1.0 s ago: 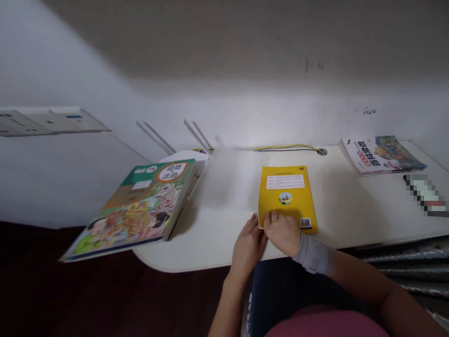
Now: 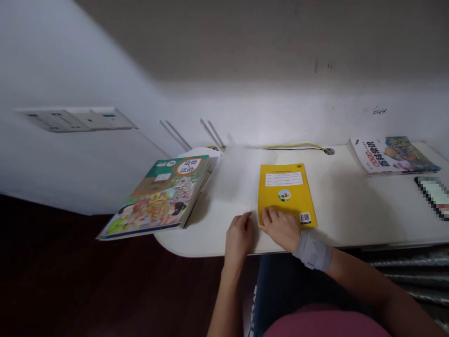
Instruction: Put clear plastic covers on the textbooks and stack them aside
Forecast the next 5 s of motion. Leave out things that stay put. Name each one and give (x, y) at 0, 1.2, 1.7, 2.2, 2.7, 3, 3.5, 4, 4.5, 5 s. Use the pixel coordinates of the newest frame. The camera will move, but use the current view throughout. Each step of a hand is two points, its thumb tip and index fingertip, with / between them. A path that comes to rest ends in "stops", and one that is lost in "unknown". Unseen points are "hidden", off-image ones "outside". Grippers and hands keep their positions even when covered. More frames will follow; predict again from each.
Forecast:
yellow Chinese composition textbook: (286, 195) (295, 194) (299, 194) (302, 194) (305, 193) (305, 196) (305, 195) (307, 193) (302, 196) (303, 196)
clear plastic book cover: (288, 200) (302, 197) (307, 197) (311, 197) stops
left hand: (248, 220)/(252, 214) (319, 210)/(329, 193) (333, 214)/(339, 206) (338, 214)/(342, 208) (341, 217)/(342, 210) (342, 219)/(343, 212) (342, 220)/(345, 213) (346, 205)/(344, 200) (321, 168)/(317, 162) (323, 170)/(319, 166)
right hand: (262, 229)/(264, 210) (332, 205)/(326, 209) (344, 221)/(340, 207) (345, 221)/(343, 205) (346, 221)/(347, 200) (347, 219)/(347, 199) (346, 221)/(344, 202) (344, 219)/(339, 206) stops

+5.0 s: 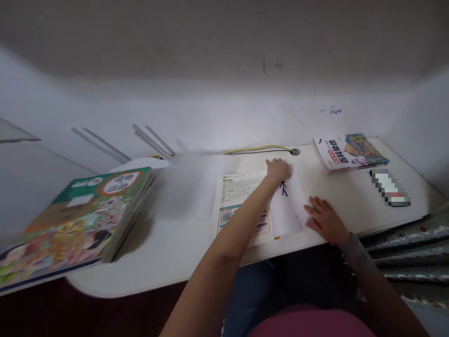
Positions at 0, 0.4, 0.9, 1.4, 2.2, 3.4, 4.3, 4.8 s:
left hand: (288, 174)/(285, 170) (287, 167)/(287, 161) (297, 186)/(296, 180) (314, 236)/(311, 216) (317, 235)/(312, 216) (292, 226)/(299, 214) (222, 221)/(212, 208) (217, 216)/(211, 207)
right hand: (307, 223)/(305, 208) (307, 225)/(304, 207) (308, 222)/(304, 211) (312, 217)/(307, 210) (315, 203)/(316, 207) (317, 218)/(321, 205) (263, 239)/(265, 211) (263, 237)/(267, 209)

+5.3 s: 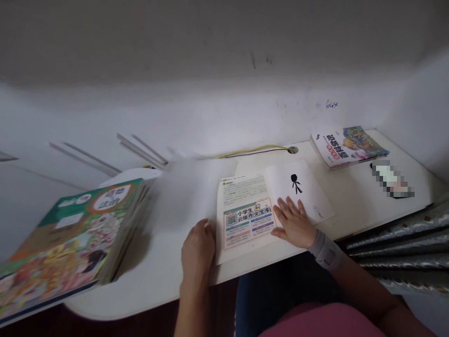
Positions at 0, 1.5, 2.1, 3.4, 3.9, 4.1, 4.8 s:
yellow Chinese composition textbook: (269, 203) (284, 197) (286, 199) (276, 204) (275, 204) (259, 200) (304, 198)
clear plastic book cover: (266, 208) (276, 203) (276, 204) (270, 209) stops
left hand: (209, 226)/(208, 221) (227, 220)/(219, 212) (220, 222)/(219, 221) (234, 231)/(230, 225) (234, 231)/(218, 215) (275, 236)/(253, 209) (264, 242)/(259, 222)
right hand: (271, 232)/(274, 207) (286, 225)/(287, 204) (288, 226)/(288, 204) (287, 228)/(278, 216) (285, 229)/(278, 217) (278, 228)/(271, 221) (336, 207)/(332, 202)

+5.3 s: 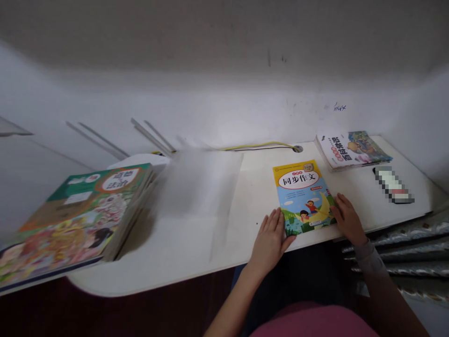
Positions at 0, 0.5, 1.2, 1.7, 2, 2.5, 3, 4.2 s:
yellow Chinese composition textbook: (304, 197) (303, 197) (315, 199) (315, 199) (314, 197) (308, 196) (306, 198) (305, 198)
left hand: (294, 237)/(286, 214) (293, 237)/(284, 215) (297, 218)/(304, 221) (298, 214)/(311, 217) (309, 217)/(307, 226) (272, 221)/(262, 207) (254, 222)/(243, 208) (257, 229)/(249, 214)
right hand: (332, 209)/(332, 198) (331, 208)/(332, 197) (303, 238)/(300, 206) (308, 236)/(306, 205) (322, 229)/(329, 198) (284, 225)/(277, 204) (266, 224)/(264, 208) (284, 212)/(281, 191)

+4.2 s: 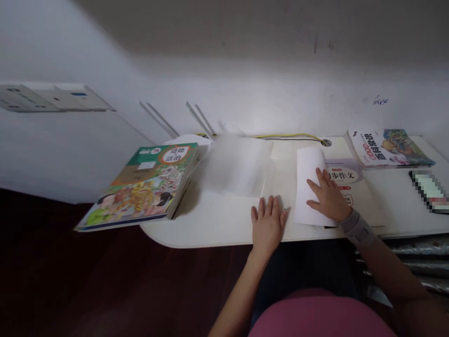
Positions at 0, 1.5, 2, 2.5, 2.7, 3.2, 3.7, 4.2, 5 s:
yellow Chinese composition textbook: (333, 191) (328, 192) (329, 193) (328, 194) (327, 194) (327, 192) (327, 194) (322, 195) (320, 196)
left hand: (284, 213)/(277, 198) (289, 216)/(279, 199) (290, 216)/(278, 199) (291, 216)/(279, 199) (291, 216)/(278, 199) (286, 216)/(276, 201) (259, 212)/(260, 200) (256, 213)/(256, 200) (257, 213)/(255, 200)
right hand: (310, 201)/(308, 181) (300, 184)/(301, 167) (301, 170)/(301, 161) (298, 171)/(299, 164) (297, 170)/(298, 163) (297, 166)/(298, 157) (305, 199)/(306, 179) (300, 200)/(301, 182) (289, 205)/(294, 186)

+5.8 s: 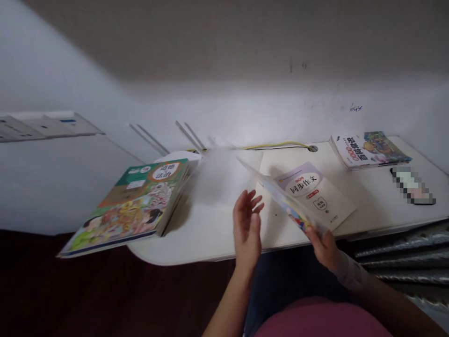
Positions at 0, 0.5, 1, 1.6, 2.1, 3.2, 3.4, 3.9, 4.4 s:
yellow Chinese composition textbook: (307, 198) (316, 195) (315, 201) (315, 202) (306, 196) (303, 196) stops
clear plastic book cover: (292, 198) (316, 195) (315, 201) (315, 202) (306, 196) (303, 196) stops
left hand: (256, 213)/(245, 190) (314, 200)/(303, 181) (286, 173)/(283, 181) (290, 171)/(289, 168) (280, 175)/(274, 165) (282, 183)/(271, 174) (274, 179)/(268, 170) (276, 175)/(272, 172) (273, 169)/(269, 176)
right hand: (308, 230)/(298, 215) (340, 194)/(336, 195) (347, 178)/(343, 180) (341, 179)/(341, 181) (319, 168)/(316, 171) (313, 182)/(313, 171) (313, 180)/(312, 171) (317, 175)/(313, 169) (324, 162)/(327, 171)

